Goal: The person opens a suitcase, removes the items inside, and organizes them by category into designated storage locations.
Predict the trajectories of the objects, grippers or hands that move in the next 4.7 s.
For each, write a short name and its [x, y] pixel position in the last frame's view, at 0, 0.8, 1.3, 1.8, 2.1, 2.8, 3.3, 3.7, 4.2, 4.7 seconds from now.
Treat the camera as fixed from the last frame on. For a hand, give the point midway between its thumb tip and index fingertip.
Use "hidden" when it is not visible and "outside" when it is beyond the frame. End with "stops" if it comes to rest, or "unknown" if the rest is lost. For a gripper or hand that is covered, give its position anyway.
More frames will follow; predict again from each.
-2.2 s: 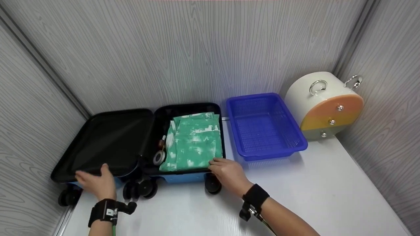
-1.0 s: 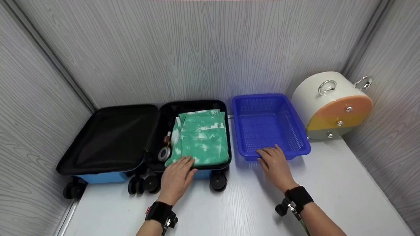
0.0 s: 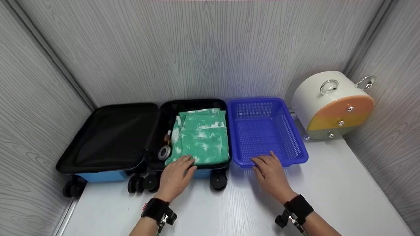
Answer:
left hand: [192, 159] [182, 154] [178, 148] [179, 150] [179, 149] [166, 139] [175, 135] [177, 137] [182, 142] [188, 146]
right hand: [249, 160] [223, 148] [221, 146] [213, 151] [212, 154] [211, 141] [211, 138] [219, 137] stops

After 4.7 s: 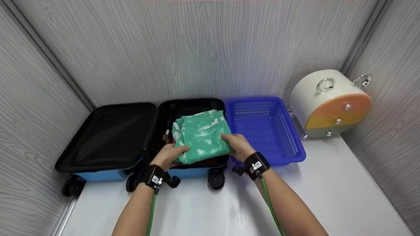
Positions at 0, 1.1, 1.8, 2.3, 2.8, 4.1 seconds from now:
green and white tie-dye garment: [202, 136] [239, 120] [261, 126] [260, 131] [260, 131] [263, 133]
left hand: [186, 145] [220, 130] [240, 131] [244, 140] [250, 154] [199, 132]
right hand: [218, 133] [258, 120] [281, 126] [279, 128] [277, 130] [231, 127]

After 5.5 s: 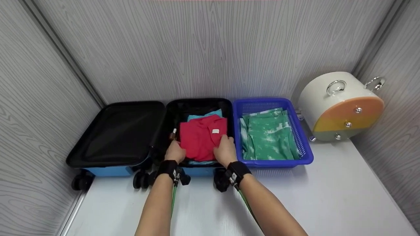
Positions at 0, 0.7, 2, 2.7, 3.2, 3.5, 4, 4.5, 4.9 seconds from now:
red folded shirt: [203, 138] [204, 136] [220, 120] [264, 127] [274, 134] [274, 137] [273, 137] [279, 142] [279, 142]
left hand: [179, 143] [184, 137] [204, 114] [241, 127] [247, 133] [248, 136] [250, 149] [240, 133] [215, 126]
right hand: [216, 138] [217, 135] [230, 117] [271, 124] [278, 130] [282, 136] [278, 141] [274, 136] [253, 129]

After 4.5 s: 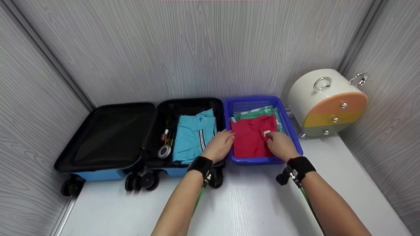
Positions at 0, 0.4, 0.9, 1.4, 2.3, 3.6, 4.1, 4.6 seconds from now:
turquoise garment with striped trim: [195, 137] [195, 137] [195, 137] [196, 137] [196, 136] [214, 117] [243, 120] [252, 125]
left hand: [231, 132] [206, 125] [182, 129] [175, 145] [176, 143] [194, 123] [221, 126] [230, 130]
right hand: [264, 134] [244, 127] [218, 131] [210, 135] [207, 143] [230, 123] [259, 125] [269, 128]

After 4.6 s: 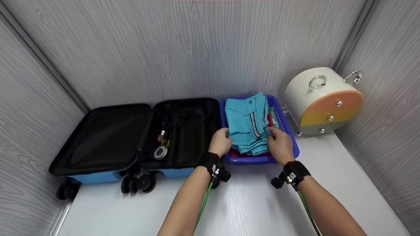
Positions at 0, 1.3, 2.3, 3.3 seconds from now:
left hand: [227, 130] [231, 140] [235, 146] [198, 157]
right hand: [265, 128] [266, 134] [264, 137] [250, 151]

